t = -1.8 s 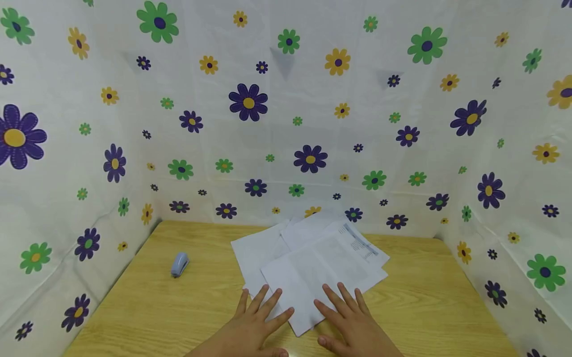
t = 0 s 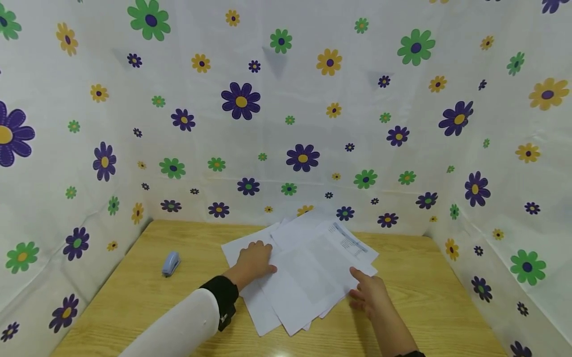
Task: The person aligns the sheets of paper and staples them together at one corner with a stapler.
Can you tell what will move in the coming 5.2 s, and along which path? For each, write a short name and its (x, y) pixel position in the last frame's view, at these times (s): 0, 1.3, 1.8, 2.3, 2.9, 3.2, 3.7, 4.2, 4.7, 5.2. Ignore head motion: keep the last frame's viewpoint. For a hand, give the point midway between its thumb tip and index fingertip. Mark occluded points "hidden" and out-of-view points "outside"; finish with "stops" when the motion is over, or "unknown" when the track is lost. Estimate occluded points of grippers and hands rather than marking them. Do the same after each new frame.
white paper sheet with a crease: (308, 277) (310, 278) (316, 269) (309, 266) (289, 290) (284, 302) (279, 316) (279, 322) (288, 314) (289, 313)
left hand: (265, 256) (270, 251) (271, 245) (266, 256) (250, 271) (243, 288) (238, 305) (238, 308) (245, 303) (247, 301)
right hand: (347, 267) (346, 267) (344, 266) (338, 258) (318, 280) (311, 293) (305, 310) (307, 314) (315, 307) (317, 307)

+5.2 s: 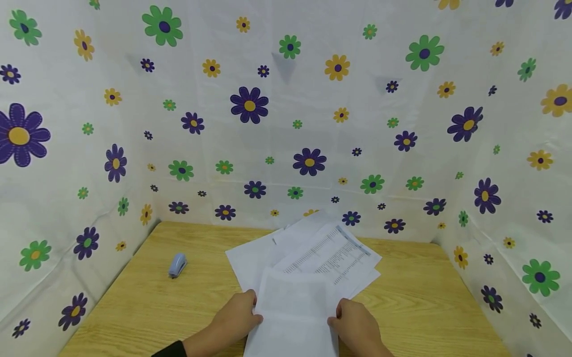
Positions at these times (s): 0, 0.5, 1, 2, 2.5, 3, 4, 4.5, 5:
white paper sheet with a crease: (294, 317) (296, 316) (296, 316) (306, 346) stops
paper sheet with printed table: (328, 260) (328, 260) (328, 260) (328, 260) (328, 260) (334, 259) (339, 251) (339, 236) (330, 220)
left hand: (252, 304) (254, 299) (254, 298) (278, 265) (290, 250) (288, 249) (291, 241) (291, 226) (283, 211)
right hand: (323, 312) (323, 313) (324, 312) (338, 279) (351, 266) (356, 264) (353, 263) (358, 239) (350, 227)

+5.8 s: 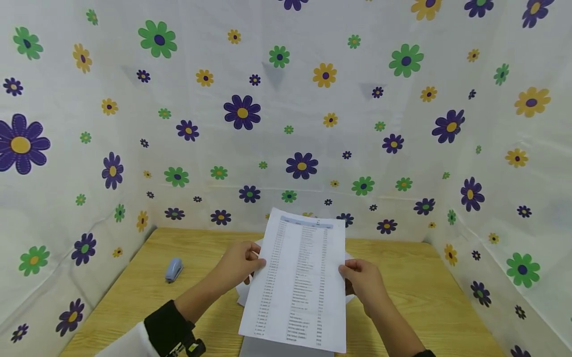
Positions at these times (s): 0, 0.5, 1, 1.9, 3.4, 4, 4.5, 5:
paper sheet with printed table: (300, 278) (293, 303) (291, 317) (291, 319) (290, 319) (295, 317) stops
left hand: (257, 252) (251, 286) (249, 304) (247, 307) (248, 308) (267, 273) (281, 254) (281, 253)
right hand: (327, 260) (320, 288) (319, 305) (320, 315) (319, 308) (328, 272) (337, 254) (342, 263)

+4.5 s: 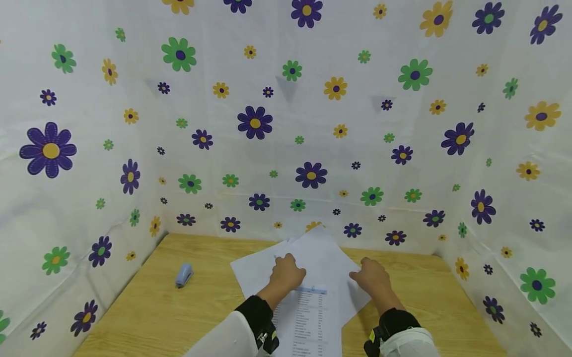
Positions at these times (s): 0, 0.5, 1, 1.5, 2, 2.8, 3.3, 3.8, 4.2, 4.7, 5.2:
blank white paper sheet: (324, 265) (325, 264) (329, 265) (328, 264) (327, 262) (327, 249) (323, 235) (318, 218) (313, 229) (308, 262) (295, 293)
left hand: (289, 261) (289, 261) (289, 257) (287, 254) (286, 254) (278, 248) (278, 227) (274, 212) (270, 224) (264, 257) (256, 292)
right hand: (345, 264) (350, 272) (351, 274) (351, 273) (349, 267) (346, 255) (341, 238) (336, 223) (335, 228) (333, 259) (328, 297)

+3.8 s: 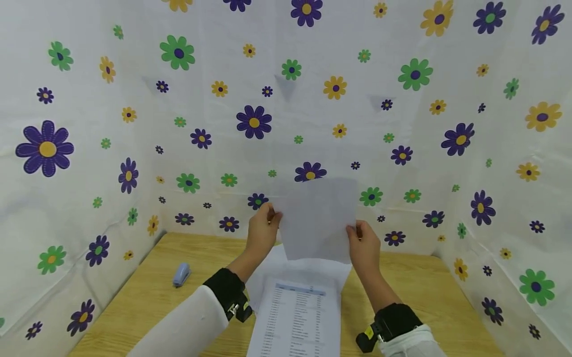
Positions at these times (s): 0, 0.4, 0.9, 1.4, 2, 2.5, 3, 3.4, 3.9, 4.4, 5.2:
blank white paper sheet: (316, 220) (310, 232) (305, 272) (299, 303) (297, 320) (298, 323) (298, 322) stops
left hand: (272, 212) (268, 224) (262, 257) (254, 293) (250, 322) (250, 324) (251, 320) (251, 321) (250, 316) (252, 316) (254, 312)
right hand: (336, 223) (334, 229) (332, 259) (326, 297) (323, 323) (323, 329) (324, 331) (325, 333) (326, 326) (327, 324) (329, 320)

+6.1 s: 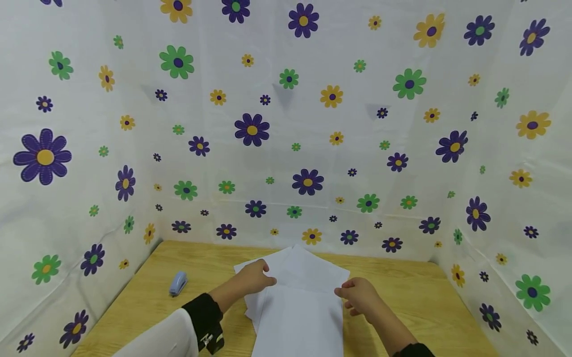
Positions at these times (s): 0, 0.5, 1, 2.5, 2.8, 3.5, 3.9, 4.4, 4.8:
blank white paper sheet: (306, 273) (305, 272) (304, 272) (305, 273) (308, 273) (313, 271) (312, 267) (307, 259) (308, 254)
left hand: (263, 270) (266, 264) (267, 264) (271, 263) (274, 264) (275, 264) (273, 262) (266, 256) (267, 245)
right hand: (327, 282) (329, 274) (331, 276) (326, 276) (325, 275) (331, 273) (329, 267) (326, 258) (329, 252)

